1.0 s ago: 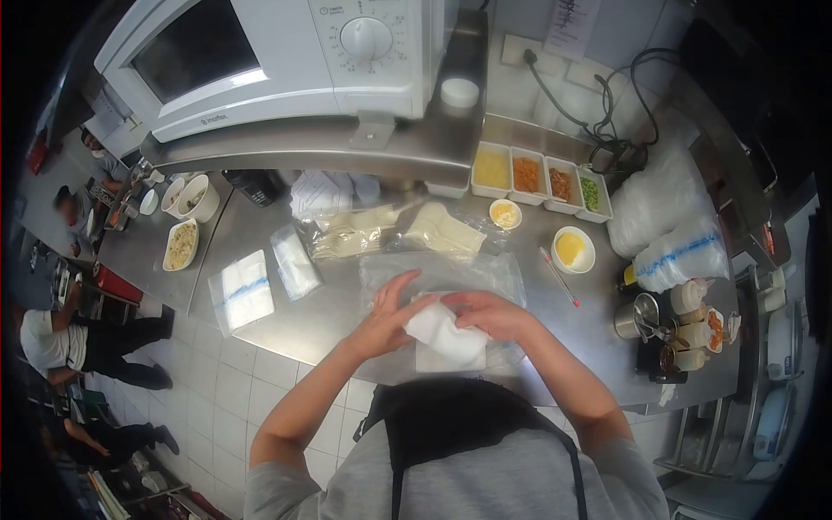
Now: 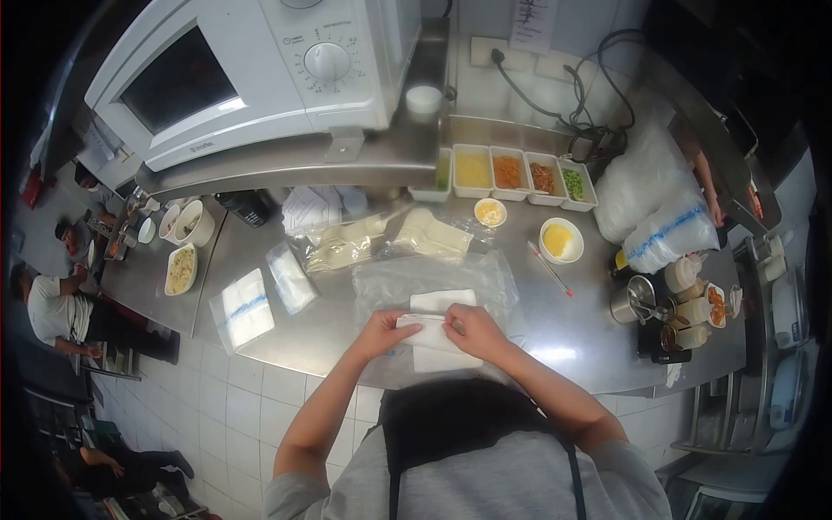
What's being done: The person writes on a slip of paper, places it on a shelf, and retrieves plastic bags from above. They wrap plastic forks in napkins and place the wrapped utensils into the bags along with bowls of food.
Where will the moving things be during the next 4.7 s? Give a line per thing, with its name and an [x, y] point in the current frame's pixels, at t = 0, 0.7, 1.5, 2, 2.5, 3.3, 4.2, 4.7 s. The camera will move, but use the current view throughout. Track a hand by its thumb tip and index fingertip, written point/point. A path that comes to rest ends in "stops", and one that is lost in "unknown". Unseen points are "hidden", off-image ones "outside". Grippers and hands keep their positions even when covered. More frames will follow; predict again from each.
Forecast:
white paper napkin: [426, 330] [488, 343] [494, 349] [511, 361] [475, 366] [464, 347] [538, 338] [618, 354]
crumpled pale cleaning cloth: [673, 374] [673, 374] [688, 362] [594, 352] [594, 352] [594, 352] [594, 352] hidden
left hand: [420, 328]/[423, 322] [466, 337]/[464, 332] [475, 335]/[474, 329] [491, 348]/[492, 340] [465, 353]/[464, 347] [258, 309]/[250, 310] [472, 310]/[478, 299] [556, 323]/[560, 314]
right hand: [447, 329]/[451, 323] [695, 365]/[698, 366] [693, 374]/[686, 369] [578, 360]/[574, 349] [504, 377]/[486, 377] [471, 369]/[466, 357] [542, 377]/[541, 363] [606, 397]/[608, 385]

